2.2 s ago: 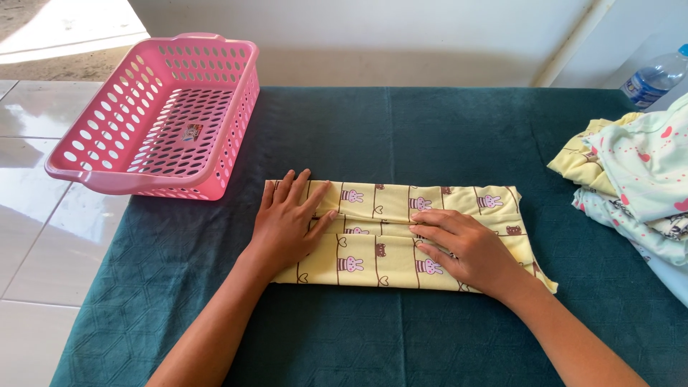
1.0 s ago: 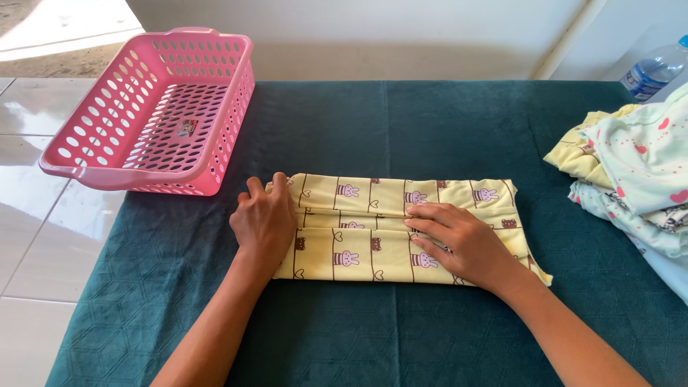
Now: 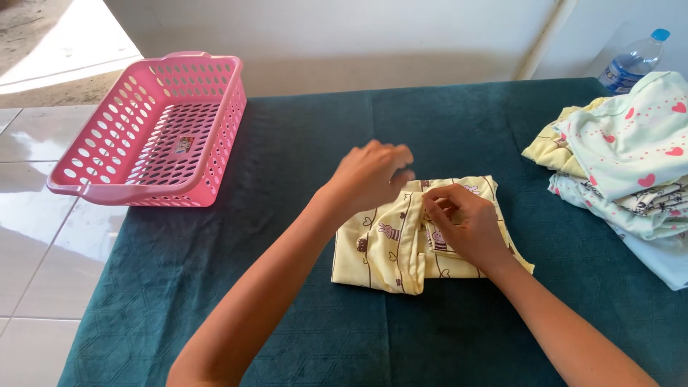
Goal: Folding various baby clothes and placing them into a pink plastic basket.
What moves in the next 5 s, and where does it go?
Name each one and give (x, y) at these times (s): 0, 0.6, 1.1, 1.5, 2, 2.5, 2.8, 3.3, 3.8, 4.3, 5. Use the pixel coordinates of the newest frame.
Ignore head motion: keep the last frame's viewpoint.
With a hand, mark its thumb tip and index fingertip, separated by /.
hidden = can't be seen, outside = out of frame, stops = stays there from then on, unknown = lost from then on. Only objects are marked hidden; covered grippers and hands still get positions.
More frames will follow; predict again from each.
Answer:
left hand: (405, 166)/(396, 162) (415, 215)/(411, 190) (415, 194)/(406, 185) (421, 186)/(415, 174) (412, 166)/(406, 154) (394, 231)/(385, 194) (395, 230)/(388, 196) (412, 223)/(397, 182) (418, 218)/(401, 170) (412, 228)/(395, 186) (413, 212)/(388, 165)
right hand: (427, 202)/(428, 200) (404, 257)/(446, 263) (408, 253)/(412, 245) (414, 243)/(437, 244) (417, 229)/(443, 230) (417, 226)/(421, 187) (426, 225)/(428, 187) (435, 220)/(440, 178) (440, 220)/(441, 185) (433, 223)/(453, 181) (467, 235)/(517, 213)

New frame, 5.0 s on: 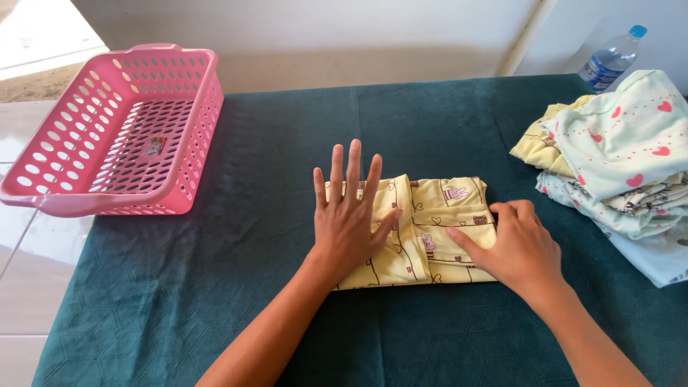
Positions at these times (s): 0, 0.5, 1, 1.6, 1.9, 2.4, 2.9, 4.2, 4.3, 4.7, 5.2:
yellow bunny-print baby shirt: (413, 231) (406, 234) (362, 231) (355, 235) (353, 235) (343, 239) (361, 240) (366, 239) (365, 238) (356, 235) (94, 97)
left hand: (399, 214)/(372, 166) (388, 219)/(368, 179) (354, 172)/(366, 201) (356, 200)/(345, 191) (344, 198)/(330, 188) (343, 200)/(325, 185) (353, 210)/(344, 182) (353, 205)/(324, 194) (353, 206)/(327, 195) (339, 194)/(323, 177) (52, 85)/(13, 81)
right hand: (452, 235)/(501, 211) (458, 241)/(478, 228) (386, 240)/(383, 213) (343, 292)/(340, 257) (329, 302)/(317, 270) (360, 239)/(360, 207) (379, 237)/(380, 197) (389, 218)/(406, 198) (386, 218)/(395, 202) (399, 211)/(393, 194) (396, 212)/(387, 196)

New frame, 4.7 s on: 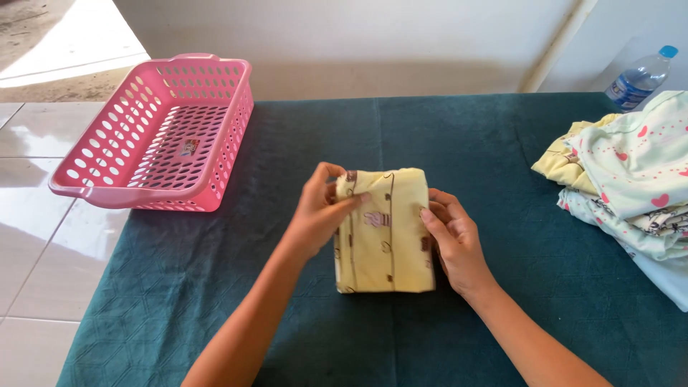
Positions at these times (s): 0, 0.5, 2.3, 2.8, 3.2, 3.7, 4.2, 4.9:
yellow bunny-print baby shirt: (384, 230) (146, 95) (152, 169) stops
mint baby shirt with pink hearts: (640, 153) (640, 153) hidden hidden (600, 208) (410, 197) (470, 176) (414, 268)
left hand: (363, 195)/(348, 178) (108, 84)/(74, 80) (351, 246)/(338, 208) (521, 225)/(505, 184) (553, 251)/(553, 231) (420, 57)/(445, 75) (363, 6)/(375, 33) (319, 283)/(321, 240)

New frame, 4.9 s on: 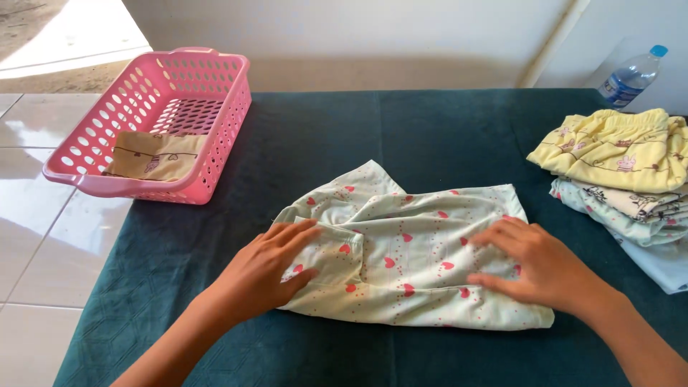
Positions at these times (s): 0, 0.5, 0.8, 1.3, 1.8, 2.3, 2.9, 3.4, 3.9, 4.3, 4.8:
mint baby shirt with pink hearts: (409, 256) (401, 231) (417, 60) (390, 143) (386, 220) (390, 218) stops
left hand: (316, 270)/(318, 229) (284, 166)/(286, 146) (258, 91)/(259, 63) (246, 219)/(257, 205) (298, 358)/(291, 346) (326, 183)/(324, 175) (341, 169)/(329, 144) (354, 136)/(339, 114) (364, 135)/(353, 111) (370, 163)/(358, 126) (367, 304)/(356, 248)
right hand: (477, 281)/(474, 242) (524, 222)/(523, 215) (565, 17)/(566, 13) (551, 180)/(544, 167) (511, 319)/(509, 302) (504, 168)/(518, 172) (485, 153)/(495, 158) (433, 165)/(449, 135) (410, 177)/(414, 149) (452, 188)/(461, 157) (466, 257)/(464, 216)

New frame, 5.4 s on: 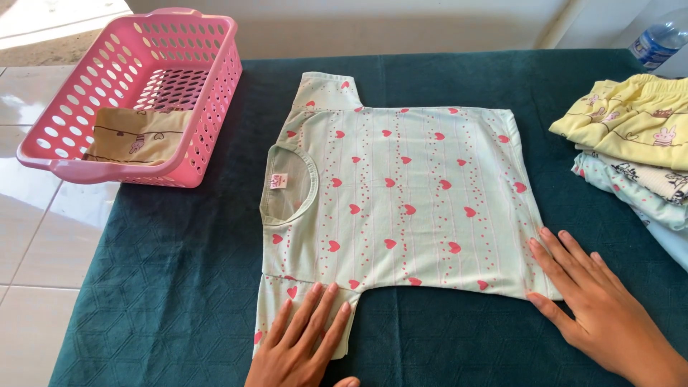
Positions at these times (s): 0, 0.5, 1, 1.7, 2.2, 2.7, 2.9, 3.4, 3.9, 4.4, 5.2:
left hand: (362, 379)/(348, 305) (335, 320)/(330, 277) (338, 195)/(328, 175) (351, 124)/(341, 97) (382, 143)/(382, 116) (381, 145)/(381, 117) (379, 145)/(379, 117) (376, 143)/(364, 110) (385, 149)/(363, 111) (352, 143)/(328, 110) (388, 181)/(384, 145)
right hand: (531, 298)/(530, 239) (534, 267)/(540, 232) (518, 126)/(531, 129) (512, 100)/(521, 96) (441, 136)/(456, 103) (428, 143)/(442, 110) (444, 135)/(453, 106) (471, 120)/(493, 90) (422, 149)/(429, 115) (464, 148)/(484, 111) (432, 172)/(435, 132)

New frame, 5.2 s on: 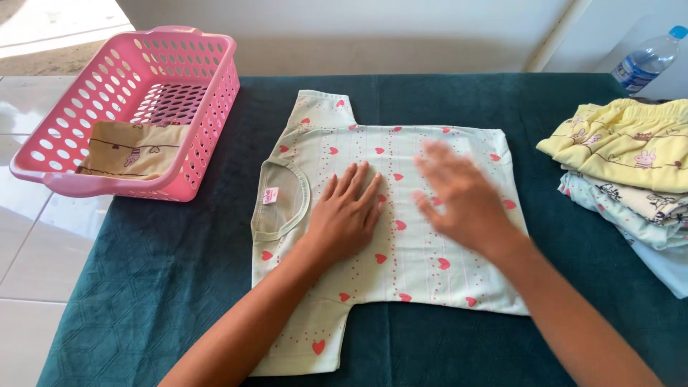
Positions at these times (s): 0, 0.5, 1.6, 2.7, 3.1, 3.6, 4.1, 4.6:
left hand: (377, 205)/(373, 170) (353, 224)/(344, 183) outside/(381, 336) (343, 123)/(327, 98) (344, 122)/(330, 99) (344, 122)/(330, 99) (343, 122)/(329, 100) (362, 117)/(355, 103)
right hand: (419, 196)/(421, 158) (432, 236)/(434, 191) (482, 327)/(452, 279) (423, 158)/(437, 129) (503, 128)/(507, 123) (490, 130)/(498, 131) (486, 129)/(495, 129) (493, 124)/(508, 126)

